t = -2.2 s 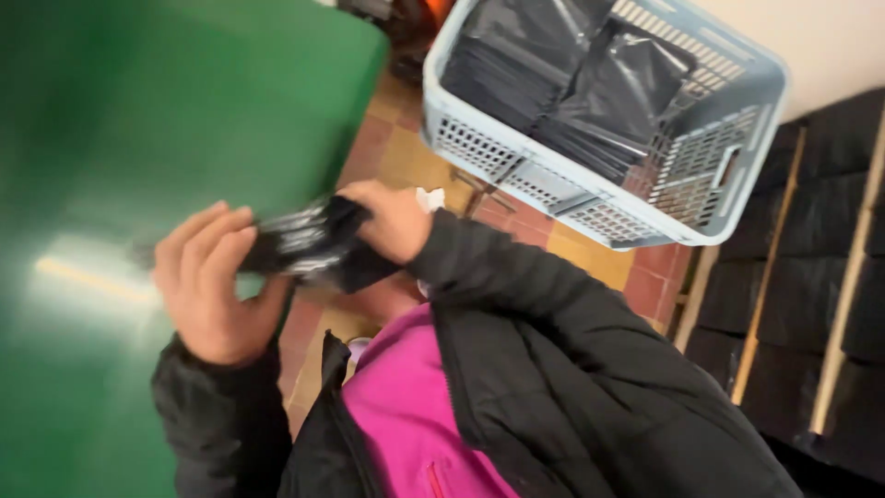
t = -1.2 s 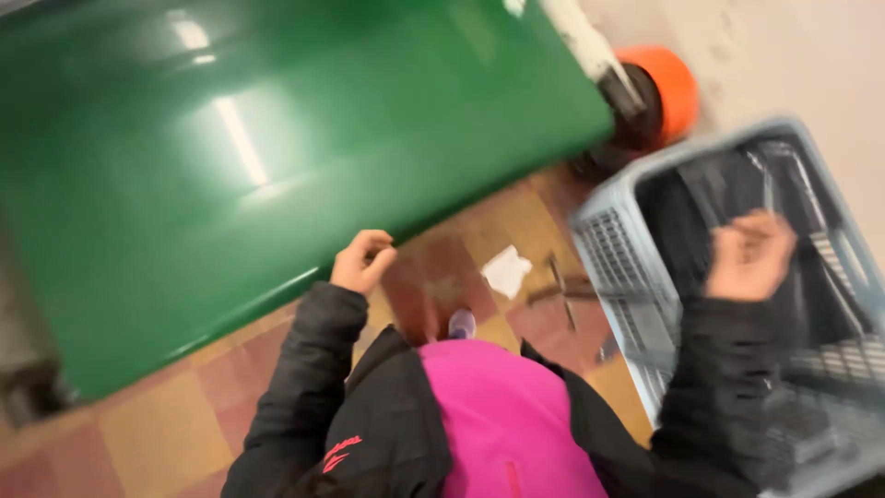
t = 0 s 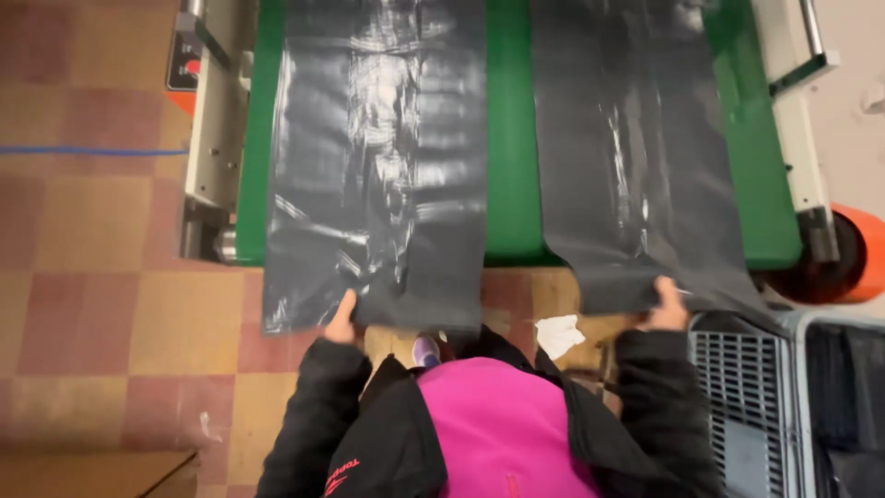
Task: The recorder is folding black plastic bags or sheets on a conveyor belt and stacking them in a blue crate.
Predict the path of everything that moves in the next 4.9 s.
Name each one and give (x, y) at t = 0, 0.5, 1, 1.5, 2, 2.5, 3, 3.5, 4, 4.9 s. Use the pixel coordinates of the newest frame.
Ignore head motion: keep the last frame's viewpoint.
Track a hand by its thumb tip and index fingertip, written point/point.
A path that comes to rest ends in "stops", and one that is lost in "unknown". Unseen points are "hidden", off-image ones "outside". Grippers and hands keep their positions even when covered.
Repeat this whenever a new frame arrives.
black plastic bag: (380, 152) (422, 76) (393, 59) (394, 97) (397, 70) (399, 95) (397, 137) (398, 134) (427, 167) (421, 145)
black plastic bag: (636, 152) (647, 145) (647, 145) (647, 145) (647, 145) (647, 145) (647, 145) (647, 145) (647, 145) (601, 160)
left hand: (349, 286)/(369, 284) outside (288, 147)/(260, 146) (297, 218)/(281, 222) (377, 89)/(361, 51) (379, 65)/(381, 67) (276, 98)/(305, 100) (318, 218)/(316, 201) (362, 162)/(378, 167) (565, 123)/(559, 85)
right hand: (667, 270)/(658, 261) (602, 99)/(554, 104) (474, 159)/(473, 161) (502, 192)/(496, 190) (480, 42)/(488, 16) (455, 12)/outside (487, 173)/(476, 166) (426, 207)/(412, 183) (458, 224)/(450, 218) (668, 108)/(670, 84)

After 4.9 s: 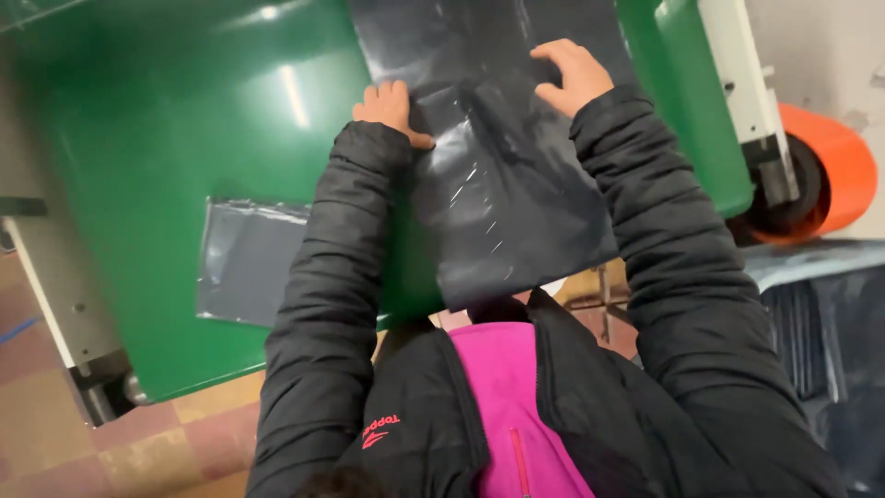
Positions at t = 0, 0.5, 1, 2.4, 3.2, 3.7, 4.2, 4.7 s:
black plastic bag: (252, 260) (252, 260) (252, 260) (252, 260) (252, 260) (252, 260) (252, 260) (288, 249)
black plastic bag: (505, 138) (516, 133) (492, 87) (524, 124) (562, 144) (599, 125) (451, 173) (326, 210)
left hand: (428, 141)/(404, 98) (447, 151)/(452, 139) (377, 21)/(364, 14) (378, 91)/(405, 99) (540, 113)/(540, 138) (551, 85)/(526, 73) (337, 230)/(316, 213) (238, 226)/(216, 226)
right hand: (540, 86)/(534, 53) (563, 93)/(540, 71) unknown

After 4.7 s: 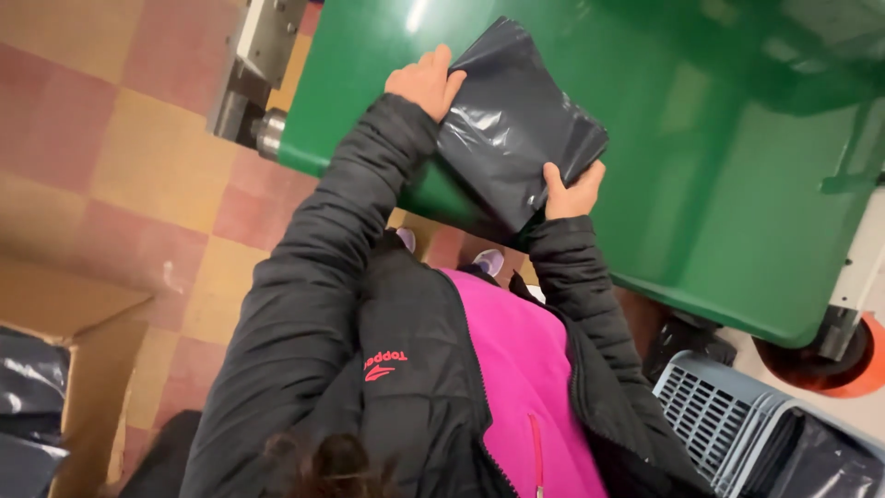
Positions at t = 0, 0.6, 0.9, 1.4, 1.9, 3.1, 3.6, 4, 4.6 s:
black plastic bag: (495, 128) (525, 148) (564, 185) (751, 462) hidden hidden hidden hidden hidden
black plastic bag: (514, 125) (527, 143) (540, 169) (753, 464) outside outside hidden hidden hidden
black plastic bag: hidden hidden hidden hidden hidden (483, 27) (490, 135) (551, 25) outside
black plastic bag: hidden hidden hidden hidden hidden (740, 143) (719, 189) (753, 146) (753, 146)
left hand: (466, 76)/(444, 59) (501, 94)/(472, 42) (532, 148)/(534, 130) (760, 457)/(854, 470) (636, 346)/(660, 323) (408, 206)/(414, 202) (401, 240)/(420, 223) outside (351, 32)/(330, 36)
right hand: (549, 165)/(585, 144) (474, 206)/(497, 160) (577, 219)/(657, 185) outside outside (669, 292)/(643, 275) (787, 329)/(771, 305) (757, 91)/(683, 87) (576, 117)/(583, 131)

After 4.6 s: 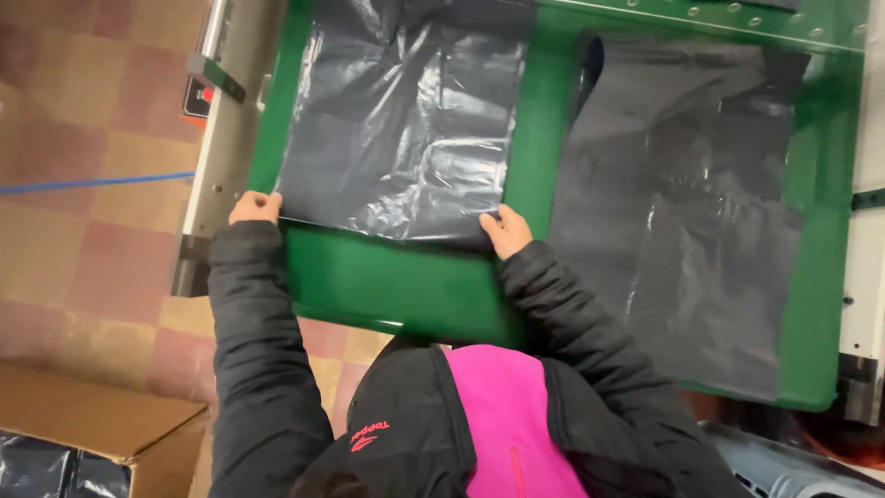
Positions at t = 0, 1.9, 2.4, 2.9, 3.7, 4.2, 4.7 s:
black plastic bag: (401, 118) (408, 141) (422, 157) (404, 160) (393, 217) (439, 247) (421, 253)
left hand: (279, 191)/(266, 197) (308, 143)/(295, 132) (314, 90)/(301, 91) (337, 107)/(369, 116) (306, 281)/(306, 265) (390, 207)/(396, 225) (394, 213)/(377, 187)

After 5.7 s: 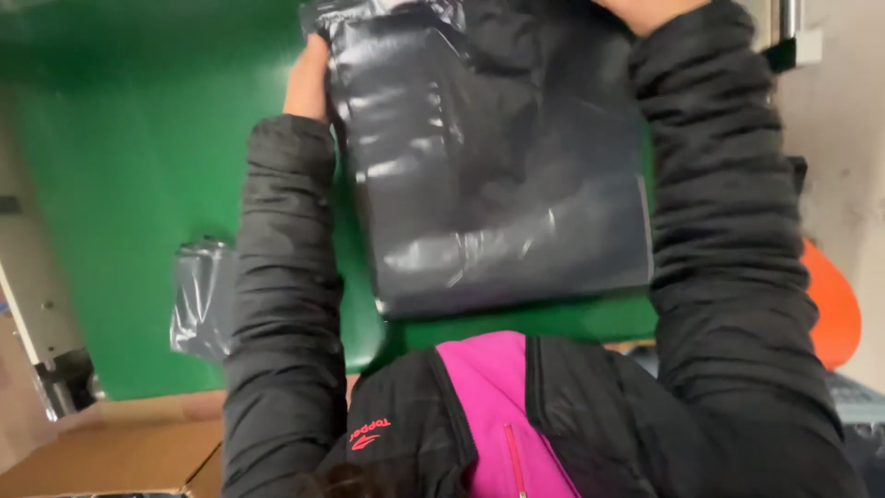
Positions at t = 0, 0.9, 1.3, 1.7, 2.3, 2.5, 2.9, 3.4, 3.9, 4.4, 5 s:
black plastic bag: (205, 302) (205, 302) (205, 302) (205, 302) (205, 302) (205, 302) (205, 302) (254, 318) (302, 335) (369, 470) outside
black plastic bag: (491, 152) (500, 161) (515, 203) (513, 195) (580, 217) (587, 228) (614, 258) (272, 336) (267, 363) outside outside
left hand: (333, 56)/(348, 50) (385, 115)/(436, 115) (324, 177)/(380, 167) (431, 327)/(426, 315) (510, 205)/(502, 208) (525, 208)/(498, 200) (544, 297)/(522, 283) (192, 340)/(172, 345) (251, 296)/(217, 277) (307, 497)/outside (363, 424)/(353, 409)

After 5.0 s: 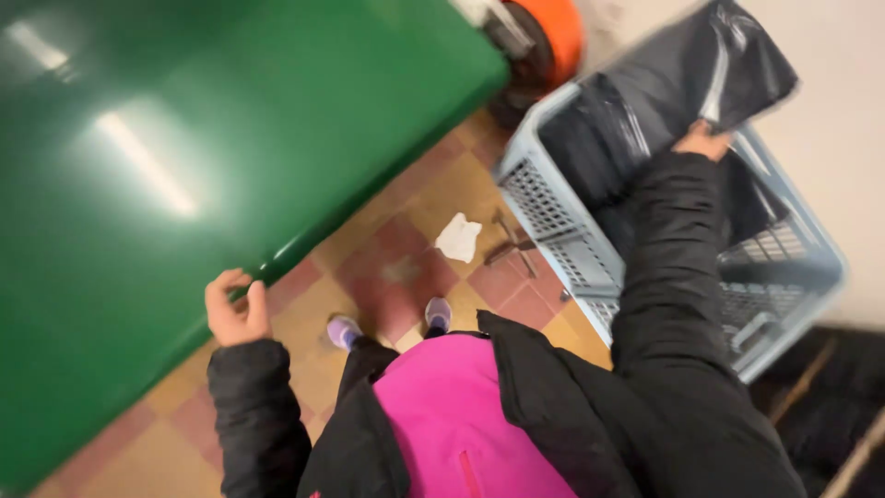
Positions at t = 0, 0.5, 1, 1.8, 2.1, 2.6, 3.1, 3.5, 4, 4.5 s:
black plastic bag: (684, 90) (655, 229) (655, 229) hidden hidden hidden hidden hidden hidden hidden
black plastic bag: hidden outside (21, 262) outside outside outside (10, 230) outside outside outside
black plastic bag: hidden outside (275, 34) (319, 19) stops
left hand: (258, 282)/(237, 270) (223, 310)/(227, 308) (172, 367)/(195, 351) outside outside (13, 394)/(3, 407) outside outside outside outside
right hand: (697, 128)/(712, 128) (457, 122)/(458, 120) (400, 169)/(391, 174) (180, 172)/(159, 197) (164, 202)/(187, 188) (203, 209)/(216, 194) (62, 72)/(67, 71) (64, 54)/(68, 48) (46, 81)/(60, 75) (26, 55)/(41, 51)

